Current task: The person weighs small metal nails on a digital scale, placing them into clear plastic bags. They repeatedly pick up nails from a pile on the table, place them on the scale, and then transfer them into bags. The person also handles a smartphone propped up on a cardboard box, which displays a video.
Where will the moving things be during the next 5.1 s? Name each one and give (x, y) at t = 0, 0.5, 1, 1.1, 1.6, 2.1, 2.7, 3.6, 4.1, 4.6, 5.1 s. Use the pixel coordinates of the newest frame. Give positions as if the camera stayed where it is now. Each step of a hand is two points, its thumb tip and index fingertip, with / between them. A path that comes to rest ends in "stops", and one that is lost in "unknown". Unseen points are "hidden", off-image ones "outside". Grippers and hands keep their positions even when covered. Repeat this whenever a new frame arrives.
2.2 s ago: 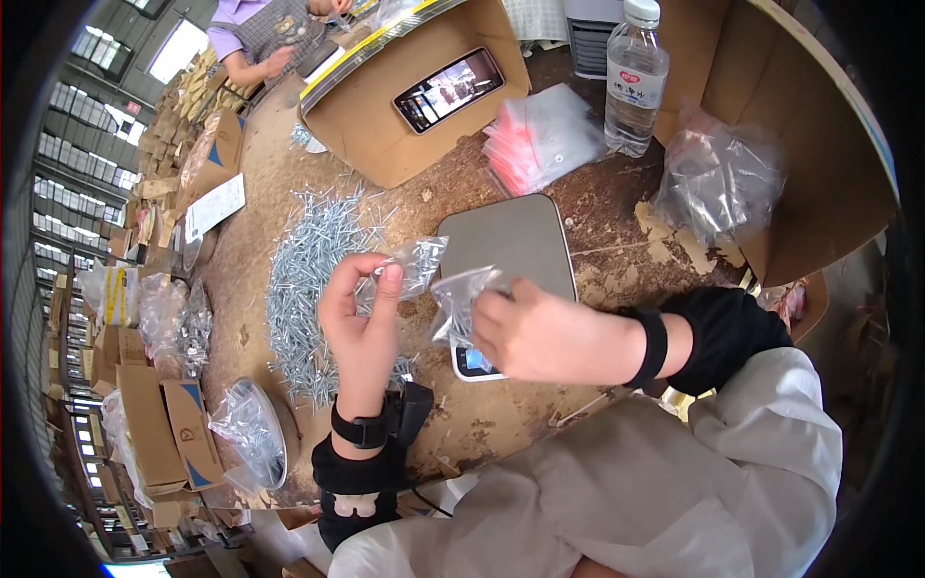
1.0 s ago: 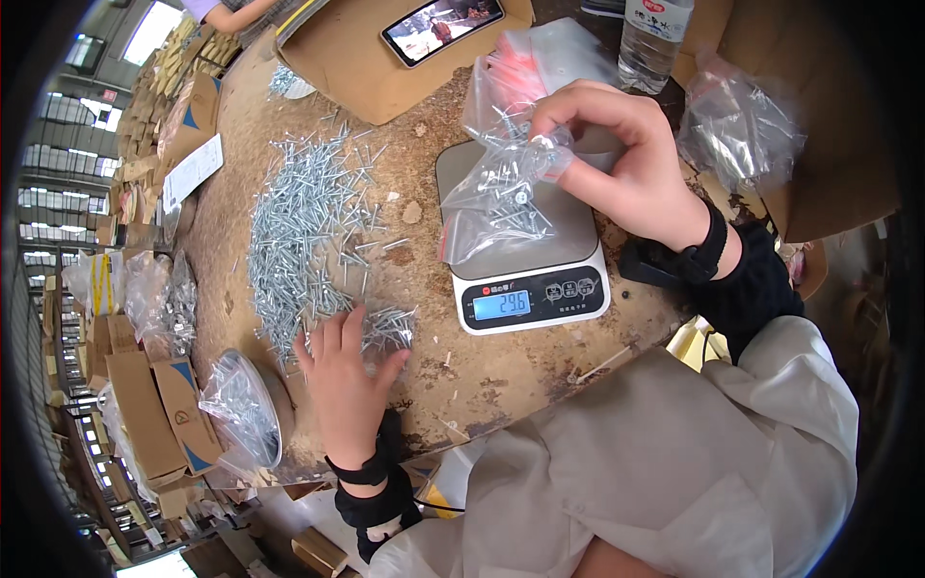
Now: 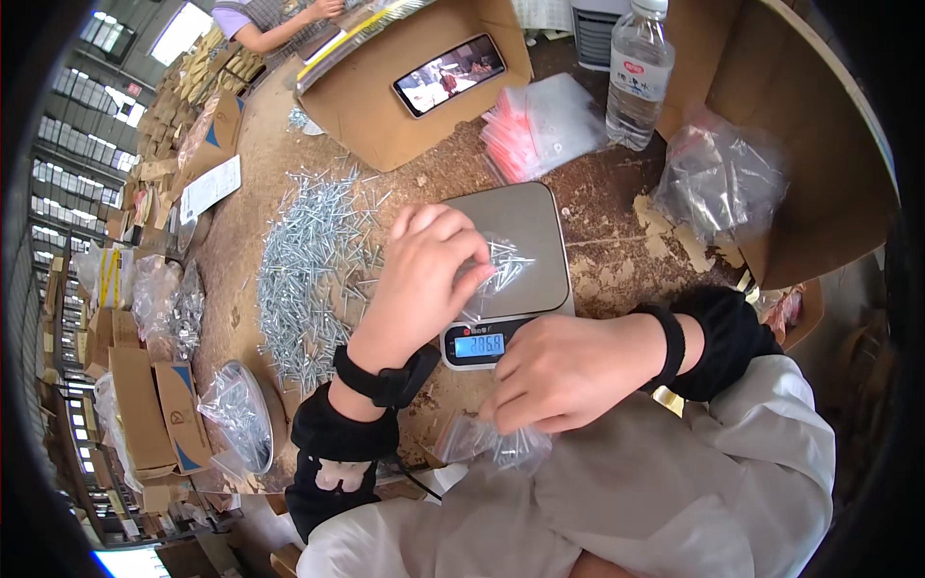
bunch of clear bags filled with nails: (499, 444) (518, 225) (510, 259) (510, 255) (450, 361) (233, 405) stops
small clear bag of nails: (494, 269) (480, 285) (477, 302) (473, 348) hidden hidden hidden hidden hidden hidden hidden
small clear plastic cup: hidden hidden hidden hidden (532, 341) (543, 301) (555, 270) (547, 238) (504, 268) (514, 259) (477, 281)
left hand: (486, 272)/(477, 256) (442, 283)/(431, 254) (473, 310)/(467, 278) (475, 361)/(471, 335) (465, 379)/(455, 366) (259, 432)/(253, 429) (218, 534)/(177, 503) (254, 527)/(164, 478) unknown
right hand: (531, 421)/(536, 406) (570, 228)/(555, 192) (544, 268)/(537, 244) (552, 261)/(539, 237) (504, 368)/(475, 334) (511, 309)/(499, 312) (516, 274)/(506, 273) (525, 250)/(514, 237) (519, 290)/(493, 266) (530, 293)/(486, 223) (507, 310)/(446, 241)

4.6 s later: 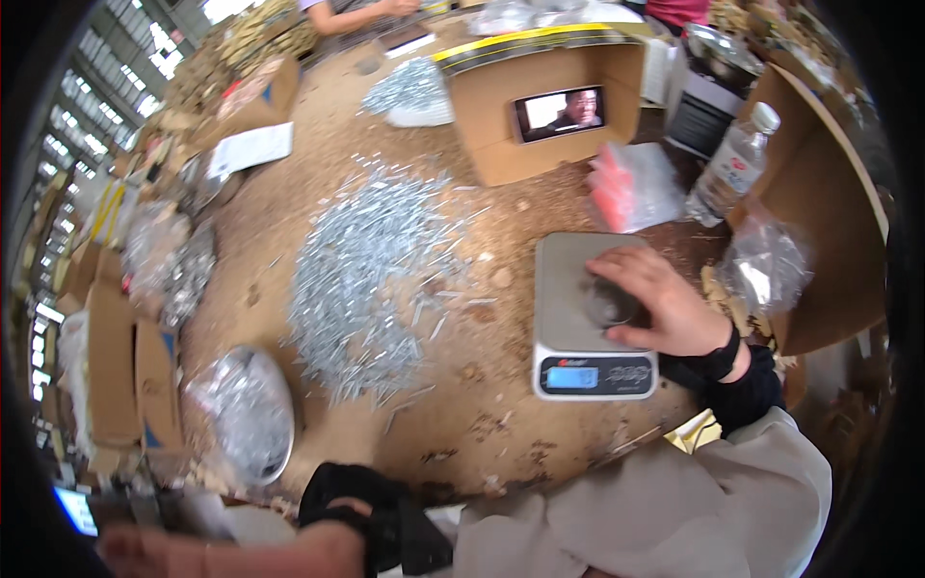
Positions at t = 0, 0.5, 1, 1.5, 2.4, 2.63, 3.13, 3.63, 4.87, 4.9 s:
small clear plastic cup: (610, 301) (586, 315) (419, 331) (427, 300) (585, 311) stops
handful of silver nails: hidden hidden (407, 338) (408, 306) (581, 309) stops
clear zip bag with red seal: hidden hidden hidden hidden hidden hidden (631, 178) (630, 176) (537, 352) (537, 351)
right hand: (614, 334)/(593, 263) (600, 347)/(569, 273) (438, 350)/(414, 320) (431, 349)/(395, 286) (591, 351)/(552, 290) (628, 279)/(601, 214) (622, 213)/(627, 189) (636, 201)/(638, 161) (617, 465)/(561, 386) (617, 465)/(561, 385)

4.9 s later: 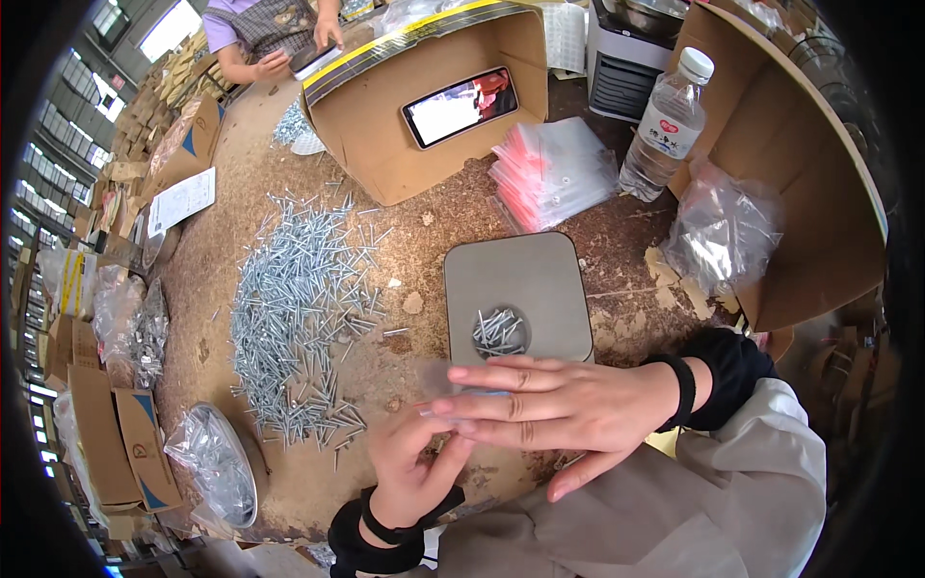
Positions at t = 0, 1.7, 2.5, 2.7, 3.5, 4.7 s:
small clear plastic cup: (500, 332) (500, 332) (526, 423) (549, 445) (547, 437) (504, 319)
handful of silver nails: (497, 332) (497, 332) (515, 424) (531, 442) (524, 452) hidden
clear zip bag with red seal: (441, 387) (498, 472) (499, 436) (523, 446) (518, 454) (527, 460)
left hand: (472, 431)/(457, 414) (539, 494)/(524, 418) (537, 442)/(524, 392) (557, 466)/(557, 404) (566, 473)/(567, 411) (535, 468)/(533, 467)
right hand: (546, 497)/(458, 429) (541, 474)/(543, 467) (553, 443)/(469, 369) (556, 468)/(481, 416) (558, 491)/(484, 379) (542, 466)/(542, 456)

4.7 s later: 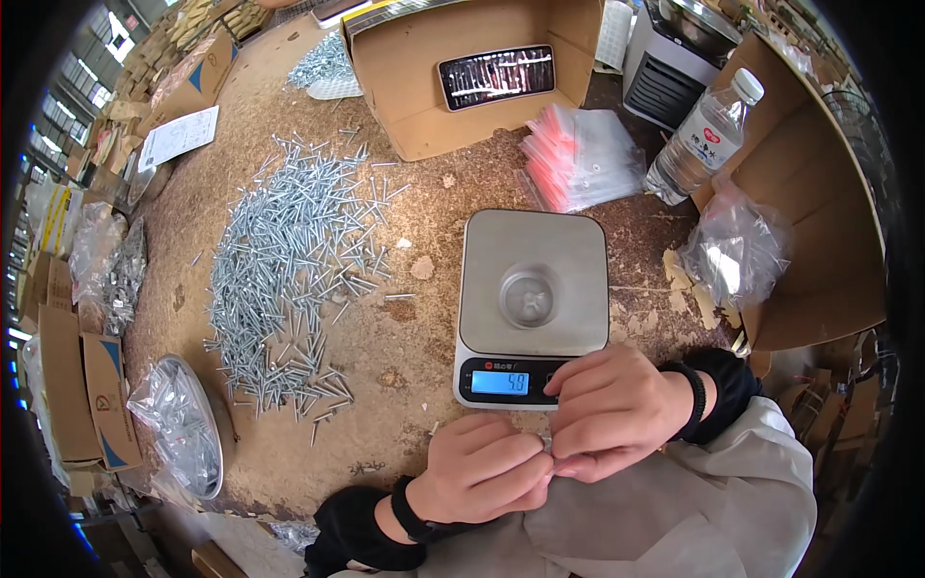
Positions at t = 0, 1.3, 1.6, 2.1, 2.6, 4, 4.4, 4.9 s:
clear zip bag with red seal: (548, 451) (163, 405) stops
handful of silver nails: hidden hidden hidden (297, 372) (276, 345) (545, 304) stops
left hand: (542, 461)/(545, 458) (230, 438)/(204, 405) (259, 426)/(220, 387) (319, 389)/(294, 356) (289, 350)/(277, 342) (274, 304)/(311, 324) (383, 309)/(395, 325) (407, 284)/(421, 223)
right hand: (556, 459)/(559, 447) (567, 455)/(579, 432) (563, 422)/(576, 410) (566, 393)/(569, 387) (572, 341)/(573, 316) (588, 179)/(583, 137) (588, 193)/(586, 171) (587, 233)/(601, 237)

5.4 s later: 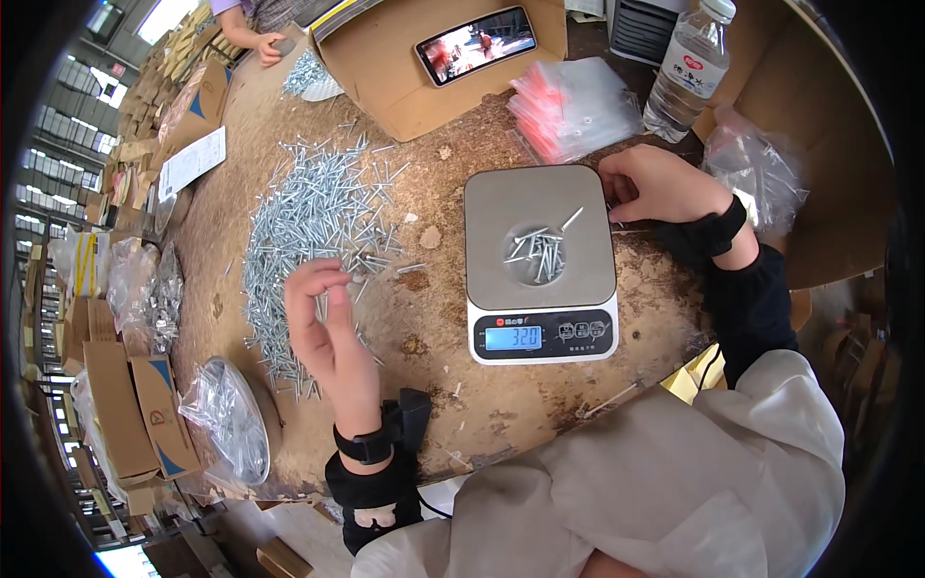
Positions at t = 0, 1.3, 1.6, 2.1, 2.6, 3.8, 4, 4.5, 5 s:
clear zip bag with red seal: hidden hidden (579, 100) (581, 102) (538, 114) (580, 449) (569, 450) (561, 441) (573, 449)
left hand: (335, 287)/(344, 281) (376, 290)/(371, 293) (377, 293)/(373, 294) (395, 298)/(392, 296) (485, 355)/(445, 290) (588, 471)/(579, 457) (582, 456)/(582, 443) (571, 449)/(581, 439) (558, 430)/(560, 416)
right hand: (618, 217)/(617, 199) (548, 225)/(550, 206) (589, 137)/(588, 121) (584, 156)/(584, 128) (601, 282)/(549, 143) (603, 432)/(592, 444) (597, 426)/(586, 437) (594, 427)/(575, 431) (614, 448)/(601, 432)

